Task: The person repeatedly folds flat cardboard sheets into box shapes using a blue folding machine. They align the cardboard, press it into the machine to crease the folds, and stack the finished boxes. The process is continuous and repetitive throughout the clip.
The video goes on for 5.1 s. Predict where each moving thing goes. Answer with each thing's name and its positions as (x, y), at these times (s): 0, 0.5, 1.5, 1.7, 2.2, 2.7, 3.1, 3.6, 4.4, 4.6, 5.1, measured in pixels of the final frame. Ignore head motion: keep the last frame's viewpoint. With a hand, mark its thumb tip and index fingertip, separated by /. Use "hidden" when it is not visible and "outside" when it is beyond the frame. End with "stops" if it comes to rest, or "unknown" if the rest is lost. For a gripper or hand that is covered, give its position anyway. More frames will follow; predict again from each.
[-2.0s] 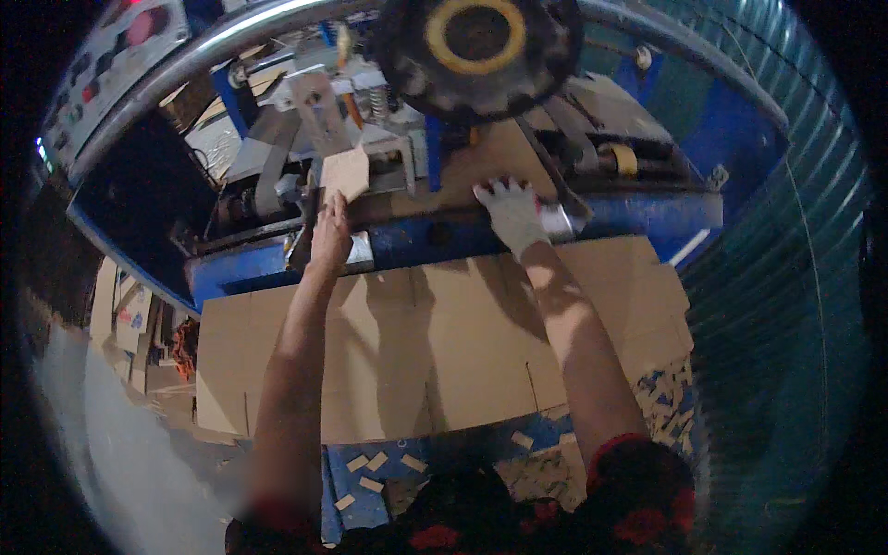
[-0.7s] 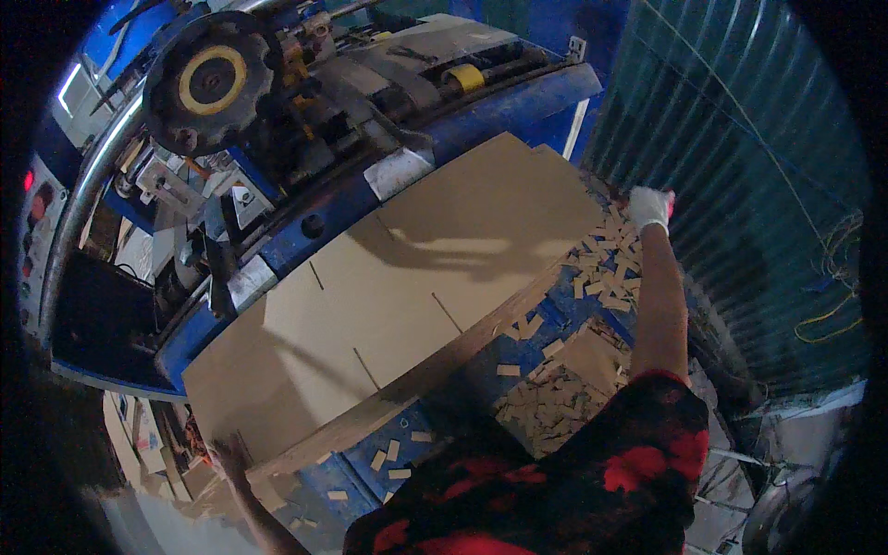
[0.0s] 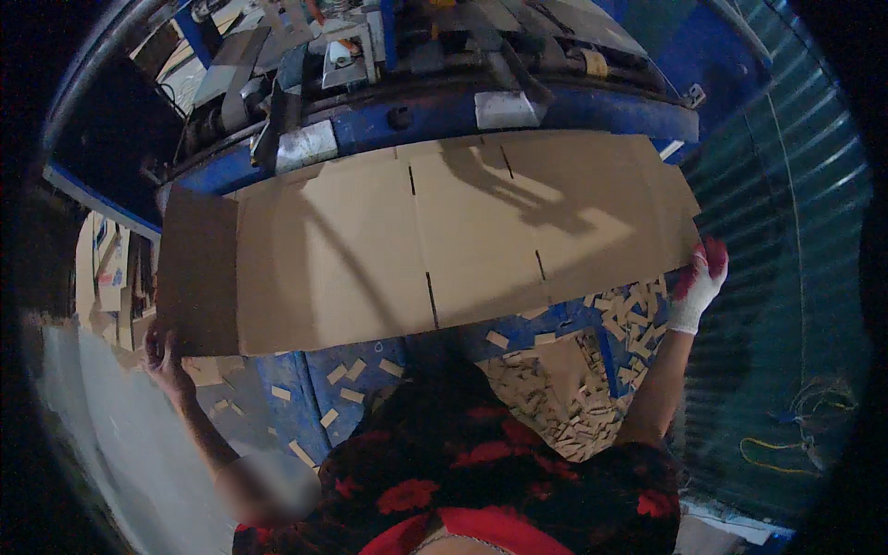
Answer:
brown cardboard box blank: (427, 241) (425, 241) (389, 84) (374, 55) hidden hidden hidden hidden hidden hidden hidden
brown cardboard box blank: hidden hidden (396, 242) (396, 242) (402, 254) (420, 253) (416, 222) (423, 247) (414, 160) (411, 131) hidden
left hand: (167, 335)/(156, 323) (235, 345)/(220, 324) (310, 134)/(301, 100) (317, 157)/(305, 129) (217, 336)/(195, 335) (199, 337)/(173, 339) (212, 319)/(209, 304) (231, 363)/(219, 344) (306, 224)/(304, 184) (307, 180)/(307, 143) (258, 128)/(256, 110)
right hand: (698, 249)/(705, 240) (601, 273)/(611, 252) (507, 102)/(490, 79) (506, 105)/(498, 77) (582, 304)/(585, 269) (637, 291)/(651, 282) (629, 273)/(648, 264) (624, 295)/(637, 269) (506, 206)/(482, 189) (497, 163)/(470, 146) (521, 140)/(513, 109)

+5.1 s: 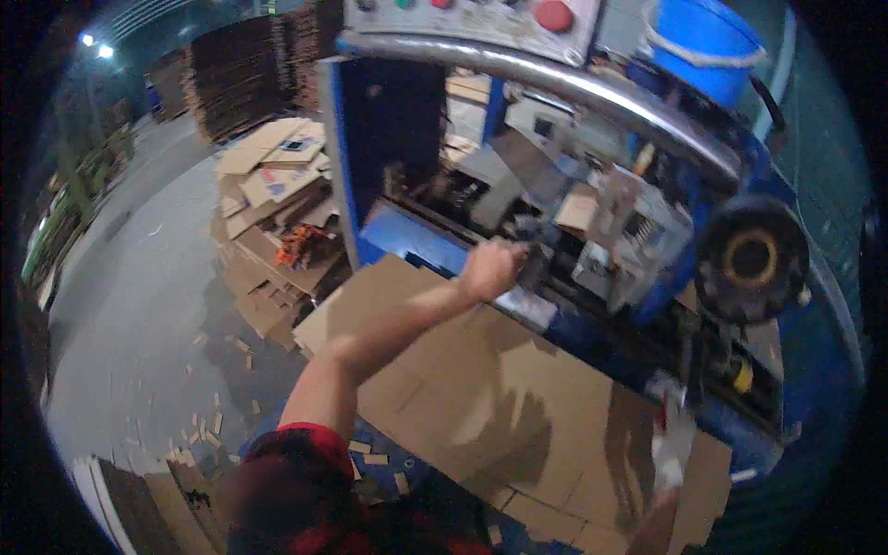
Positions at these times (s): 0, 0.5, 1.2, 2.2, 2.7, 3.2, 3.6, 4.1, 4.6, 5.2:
brown cardboard box blank: (513, 395) (513, 395) (548, 427) (546, 425) (508, 433) (567, 397) (601, 330) hidden hidden hidden
brown cardboard box blank: hidden hidden hidden hidden hidden (519, 468) (519, 468) (541, 423) (533, 470) (536, 470)
left hand: (504, 257)/(514, 242) (405, 40)/(393, 8) (387, 48)/(386, 25) (330, 326)/(315, 305) (357, 401)/(355, 371) (465, 378)/(497, 358) (525, 308)/(549, 287) (388, 329)/(380, 302) (308, 339)/(287, 314) (393, 413)/(419, 389)
right hand: (658, 423)/(671, 397) (643, 536)/(665, 525) (634, 531)/(666, 523) (650, 554)/(665, 552) outside (599, 495)/(598, 468) (644, 400)/(636, 375) (637, 480)/(656, 463) outside (542, 554)/(546, 528)

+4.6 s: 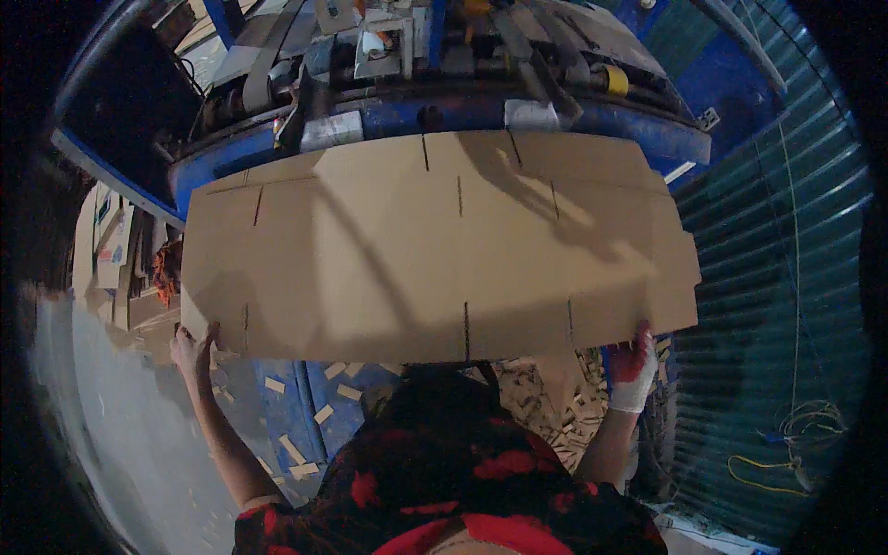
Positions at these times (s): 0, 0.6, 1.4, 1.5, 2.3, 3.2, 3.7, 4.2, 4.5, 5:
brown cardboard box blank: (444, 264) (428, 259) (392, 44) (392, 44) hidden hidden hidden hidden hidden hidden
brown cardboard box blank: hidden (393, 181) (393, 181) (393, 181) (432, 249) (437, 143) (413, 49) hidden hidden hidden
brown cardboard box blank: hidden hidden hidden hidden (423, 242) (423, 242) (423, 242) (419, 239) (435, 229) (441, 226)
left hand: (210, 327)/(184, 327) (295, 316)/(287, 275) (344, 143)/(346, 109) (331, 164)/(329, 130) (205, 329)/(181, 334) (327, 207)/(321, 164) (325, 147)/(323, 122) (213, 321)/(184, 319) (202, 316)/(180, 323) (191, 299)/(198, 285)
right hand: (642, 325)/(657, 315) (532, 337)/(509, 310) (509, 96)/(499, 71) (522, 113)/(516, 85) (661, 318)/(675, 309) (532, 208)/(508, 184) (523, 111)/(523, 83) (639, 296)/(661, 278) (635, 272)/(648, 268) (641, 275)/(642, 274)

